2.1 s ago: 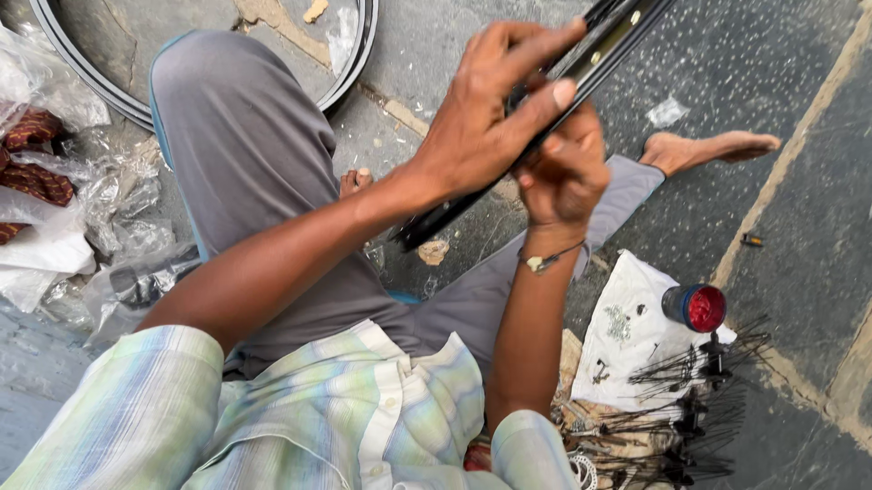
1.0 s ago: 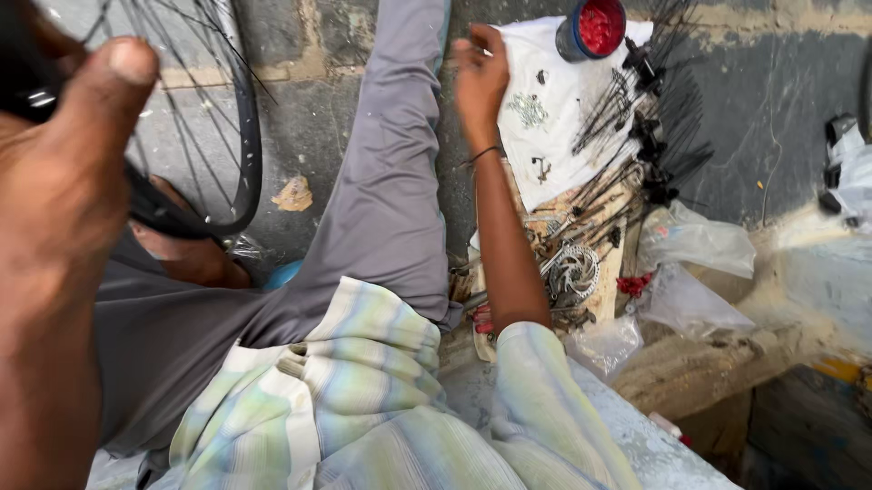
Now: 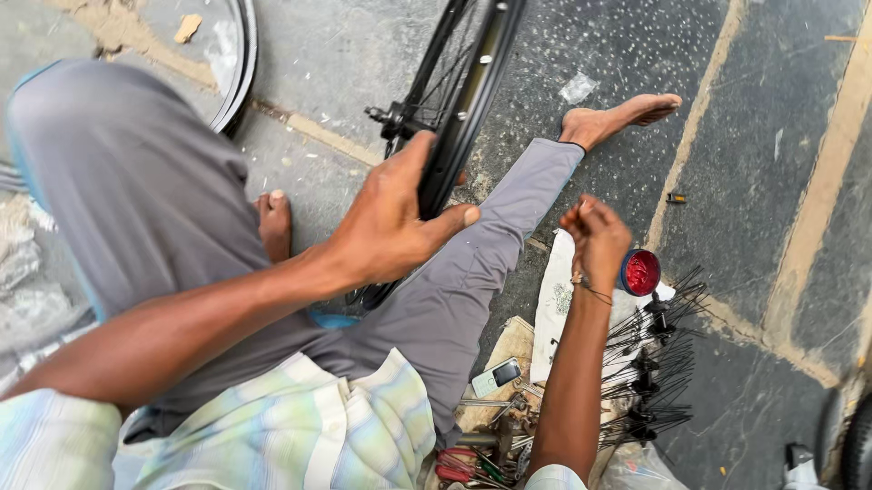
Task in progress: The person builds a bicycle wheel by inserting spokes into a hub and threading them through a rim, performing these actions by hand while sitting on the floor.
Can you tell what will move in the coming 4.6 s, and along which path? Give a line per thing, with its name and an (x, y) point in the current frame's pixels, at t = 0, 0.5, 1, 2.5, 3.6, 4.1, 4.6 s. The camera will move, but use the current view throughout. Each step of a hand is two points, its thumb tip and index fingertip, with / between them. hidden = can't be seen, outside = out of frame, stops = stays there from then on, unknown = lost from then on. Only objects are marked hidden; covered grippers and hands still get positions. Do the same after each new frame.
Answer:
black spoked bicycle wheel: (439, 116) (387, 125) (388, 115) (441, 146) (426, 111) (460, 124) (430, 105)
left hand: (473, 209)/(450, 157) (450, 193)/(438, 152) (451, 193)/(429, 156) (388, 184)/(392, 132) (437, 182)/(417, 137) (445, 187)/(426, 136) (444, 192)/(428, 142)
right hand: (585, 210)/(582, 206) (434, 168)/(435, 117) (456, 164)/(462, 126) (375, 168)/(339, 157) (412, 150)/(432, 145) (421, 141)/(447, 144) (431, 152)/(425, 155)

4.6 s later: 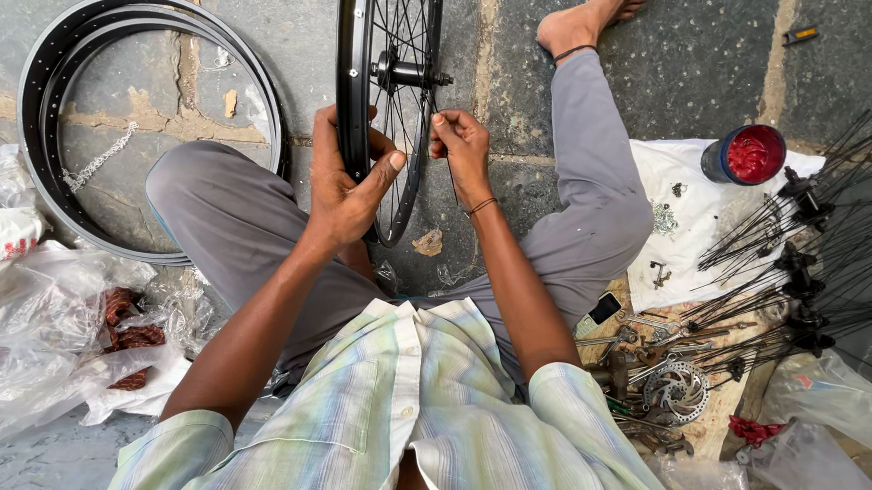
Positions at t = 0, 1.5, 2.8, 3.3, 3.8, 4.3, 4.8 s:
black spoked bicycle wheel: (391, 75) (387, 79) (386, 75) (390, 75) (410, 93) (415, 76) (392, 88)
left hand: (403, 151)/(367, 112) (413, 174)/(376, 114) (408, 155)/(368, 115) (412, 158)/(374, 116) (426, 161)/(390, 117) (413, 143)/(375, 143) (414, 170)/(381, 131)
right hand: (437, 118)/(435, 123) (394, 138)/(394, 106) (428, 119)/(412, 126) (426, 141)/(439, 109) (427, 137)/(429, 103) (664, 201)/(668, 199) (653, 198)/(657, 214)

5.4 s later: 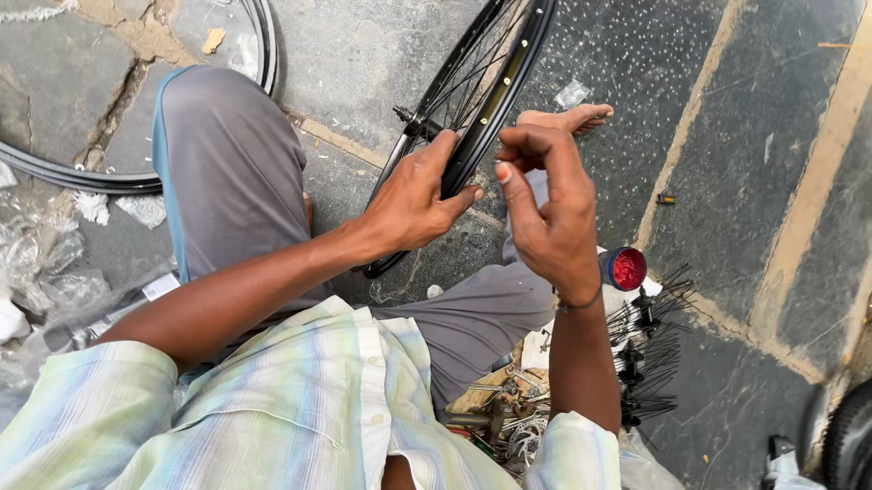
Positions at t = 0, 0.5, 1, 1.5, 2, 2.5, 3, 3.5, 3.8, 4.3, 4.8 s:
black spoked bicycle wheel: (463, 122) (428, 113) (445, 110) (452, 107) (454, 100) (472, 101) (452, 120) (496, 164) (499, 154) (462, 148) (438, 145)
left hand: (477, 194)/(456, 161) (463, 188)/(446, 152) (436, 151)/(432, 128) (427, 153)/(431, 114) (429, 150)/(433, 111) (437, 199)/(414, 118) (446, 164)/(433, 124) (476, 199)/(453, 190) (501, 224)/(478, 180) (497, 208)/(467, 185) (488, 201)/(468, 179)
right hand: (510, 159)/(514, 136) (455, 157)/(461, 121) (448, 162)/(435, 165) (438, 173)/(423, 146) (436, 161)/(416, 136) (468, 177)/(471, 143) (563, 246)/(569, 240) (553, 306)/(552, 308) (560, 299)/(557, 301) (530, 197)/(548, 173) (482, 182)/(493, 145)

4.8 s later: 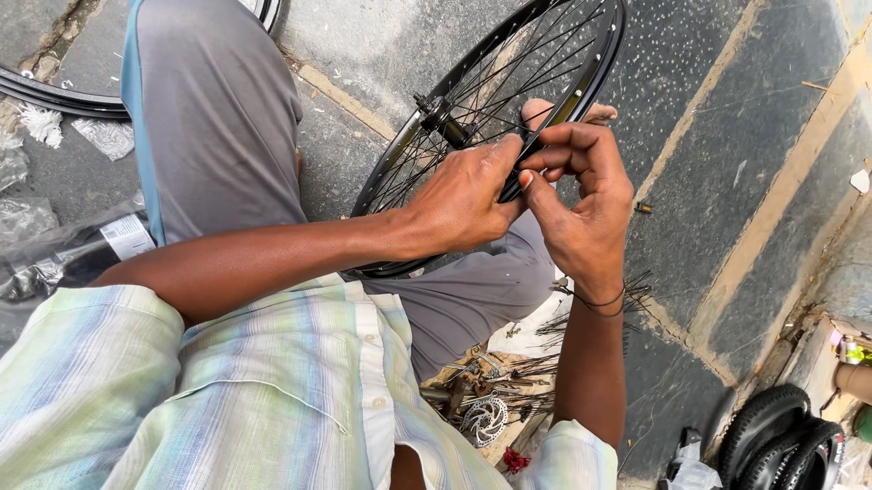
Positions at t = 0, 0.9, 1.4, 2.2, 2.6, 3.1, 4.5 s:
black spoked bicycle wheel: (484, 122) (507, 111) (511, 105) (520, 110) (501, 109) (519, 111) (491, 96)
left hand: (525, 194)/(507, 166) (522, 160)/(517, 132) (500, 143)/(512, 92) (509, 152)/(522, 98) (516, 128)/(521, 78) (500, 158)/(489, 117) (505, 204)/(498, 140)
right hand: (527, 174)/(550, 136) (537, 164)/(536, 147) (476, 158)/(466, 120) (499, 143)/(474, 134) (500, 146)/(490, 117) (457, 143)/(475, 144) (450, 132)/(455, 140)

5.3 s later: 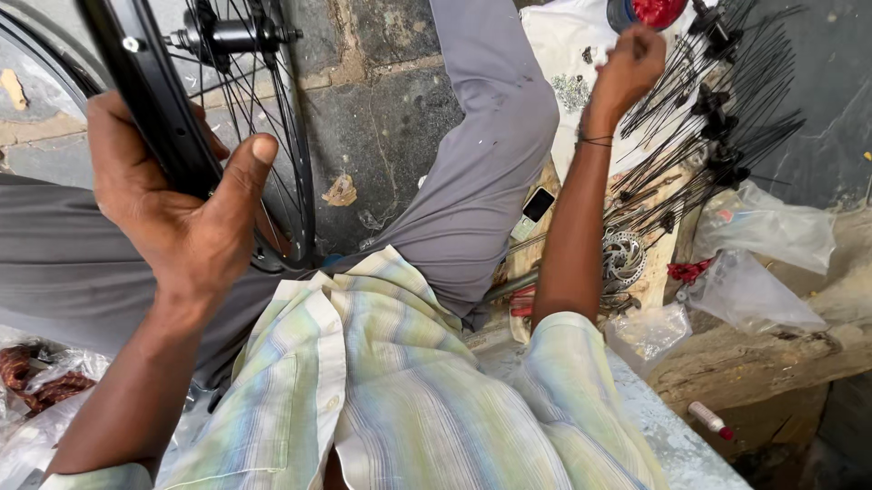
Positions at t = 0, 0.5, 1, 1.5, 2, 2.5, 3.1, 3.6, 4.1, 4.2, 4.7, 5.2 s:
black spoked bicycle wheel: (211, 54) (196, 38) (189, 63) (126, 101) (145, 79) (146, 55) (156, 56) (150, 54) (140, 52) (137, 57) (148, 81) (218, 35)
left hand: (253, 141)/(187, 128) (255, 147)/(188, 115) (304, 152)/(247, 137) (263, 149)/(215, 138) (268, 148)/(225, 130) (154, 172)/(120, 109) (162, 173)/(135, 104) (167, 173)/(133, 104) (156, 169)/(115, 99) (160, 183)/(94, 108) (226, 151)/(184, 126) (283, 153)/(225, 89)
right hand: (615, 37)/(618, 30) (554, 123)/(565, 129) outside (216, 140)/(136, 78) (235, 101)/(206, 42) (257, 119)/(220, 107) (257, 117)/(220, 94) (266, 138)/(229, 112) (254, 135)/(207, 107) (256, 143)/(196, 95) (307, 106)/(301, 84) (256, 76)/(231, 32)

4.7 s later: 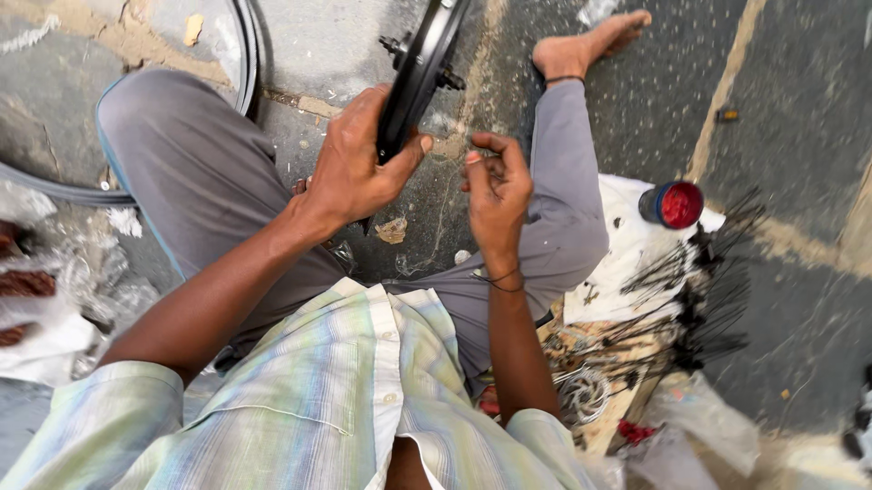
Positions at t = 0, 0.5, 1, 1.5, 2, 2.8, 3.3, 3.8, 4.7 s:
black spoked bicycle wheel: (420, 75) (476, 78) (455, 89) (443, 65) (418, 89) (381, 99) (416, 77) stops
left hand: (427, 145)/(412, 113) (476, 170)/(462, 110) (434, 149)/(404, 104) (467, 181)/(457, 137) (463, 191)/(438, 151) (435, 180)/(426, 136) (390, 138)/(387, 71) stops
right hand: (473, 150)/(479, 134) (458, 112)/(469, 79) (591, 255)/(598, 254) (591, 238)/(590, 241) (477, 149)/(480, 130) (452, 135)/(473, 96) (419, 144)/(400, 105) (414, 155)/(396, 109) (412, 139)/(393, 111)

